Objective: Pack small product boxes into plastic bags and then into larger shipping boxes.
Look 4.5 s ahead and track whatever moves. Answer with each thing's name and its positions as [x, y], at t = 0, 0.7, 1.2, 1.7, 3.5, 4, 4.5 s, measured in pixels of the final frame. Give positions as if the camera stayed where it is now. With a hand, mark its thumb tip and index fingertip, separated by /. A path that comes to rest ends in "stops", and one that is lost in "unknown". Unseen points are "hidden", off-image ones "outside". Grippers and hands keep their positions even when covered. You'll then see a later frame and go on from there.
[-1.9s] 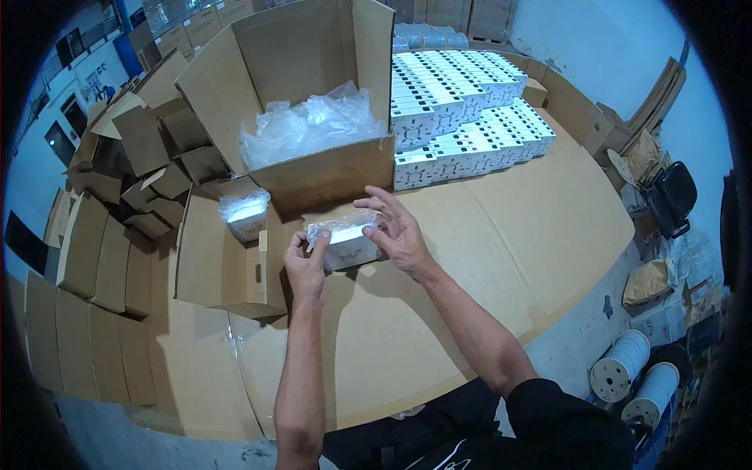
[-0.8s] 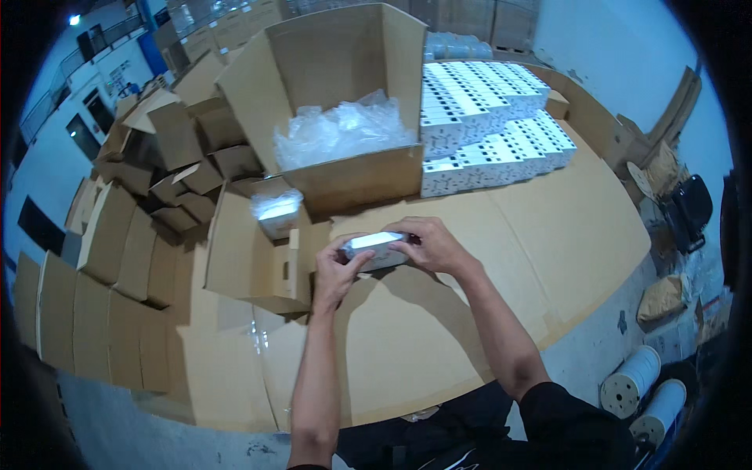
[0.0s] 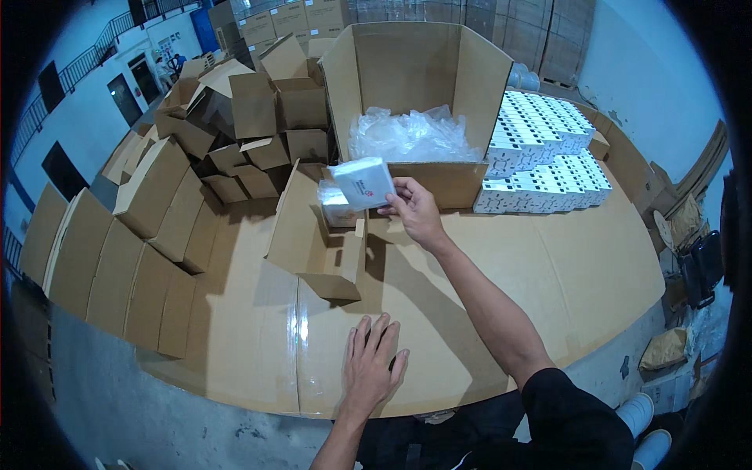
white product box in clear bag: [364, 184] [340, 207] [343, 215] stops
small white product box: hidden hidden hidden hidden [545, 187] [443, 247] [432, 230]
left hand: [405, 353]/[396, 326] [405, 351]/[396, 324] [407, 348]/[398, 322] [413, 313]/[412, 287] [429, 259]/[424, 236] [402, 243]/[408, 238] [416, 244]/[406, 225]
right hand: [390, 192]/[387, 184] [356, 205]/[356, 193] [365, 219]/[354, 210] [421, 238]/[403, 220] [544, 194]/[548, 181] [451, 255]/[451, 238] [452, 241]/[457, 228]

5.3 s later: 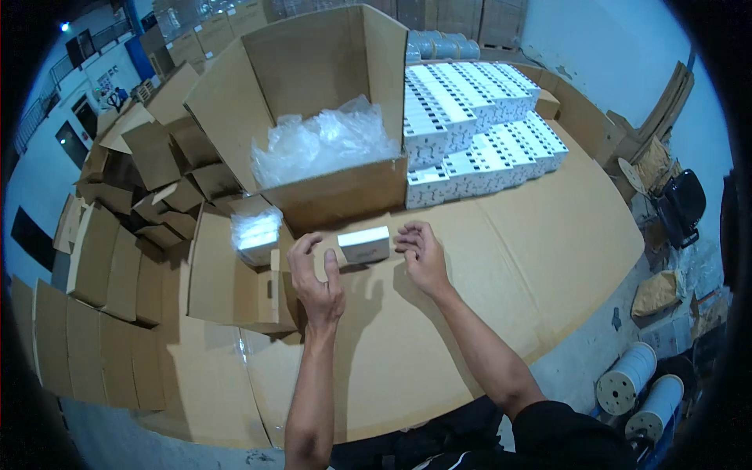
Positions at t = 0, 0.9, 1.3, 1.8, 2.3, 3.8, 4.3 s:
clear plastic bag: hidden hidden [281, 100] [377, 313] [374, 319] [378, 292] [377, 301]
left hand: [330, 248]/[316, 231] [285, 132]/[285, 125] [275, 108]/[266, 98] [362, 303]/[357, 298] [325, 303]/[335, 301] [369, 324]/[353, 305] [360, 311]/[351, 297]
right hand: [407, 251]/[404, 227] [411, 254]/[407, 244] [410, 252]/[407, 243] [397, 305]/[401, 291] [406, 314]/[409, 311] [398, 291]/[397, 287] [401, 294]/[400, 292]

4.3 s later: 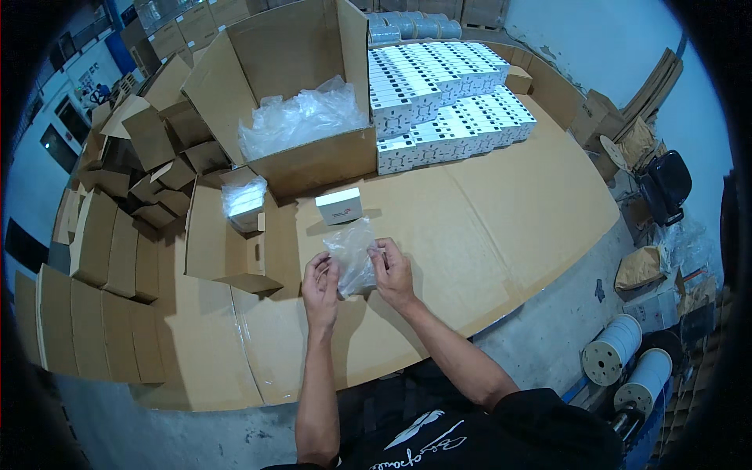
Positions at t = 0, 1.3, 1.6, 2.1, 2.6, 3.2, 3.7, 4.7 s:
clear plastic bag: [351, 257] [345, 266] [354, 261] [348, 258] [350, 251] [346, 254] [343, 252] [332, 241]
left hand: [336, 267]/[328, 256] [315, 246]/[304, 236] [335, 255]/[336, 258] [351, 260]/[335, 248] [359, 262]/[336, 243] [359, 260]/[336, 245] [363, 263]/[331, 245] [351, 259]/[327, 239]
right hand: [372, 250]/[372, 248] [363, 242]/[368, 242] [371, 235]/[376, 242] [367, 236]/[367, 245] [359, 226]/[356, 210] [343, 238]/[344, 230] [328, 232]/[330, 236] [362, 204]/[355, 187]

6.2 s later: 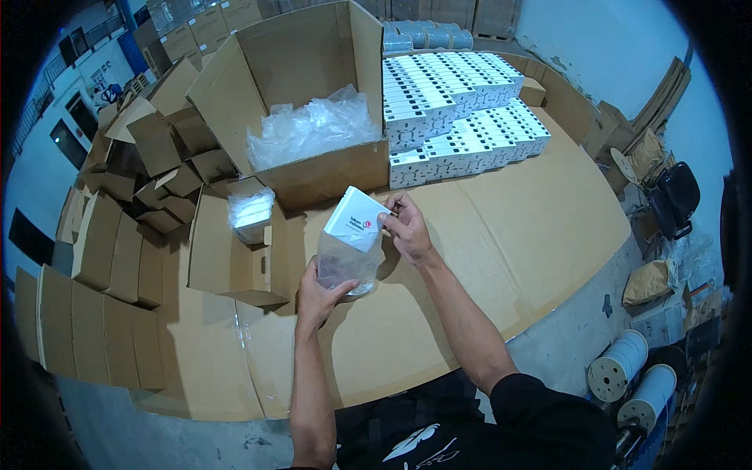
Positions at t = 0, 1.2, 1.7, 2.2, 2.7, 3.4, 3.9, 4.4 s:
small white product box: [357, 220] [349, 237] [332, 228] [346, 247] [347, 243] [349, 246] stops
clear plastic bag: [348, 261] [346, 260] [339, 248] [343, 246] [343, 238] [344, 242] [343, 241] [350, 244]
left hand: [357, 282]/[336, 260] [357, 280]/[337, 257] [327, 240]/[326, 234] [323, 234]/[329, 229] [321, 231]/[328, 226] [327, 237]/[319, 246] [327, 236]/[318, 241] [331, 243]/[331, 233]
right hand: [380, 216]/[388, 209] [367, 219]/[372, 216] [359, 223]/[356, 219] [363, 218]/[353, 216] [361, 221]/[352, 212] [359, 230]/[368, 233] [363, 246]/[355, 235] [360, 246]/[354, 232]

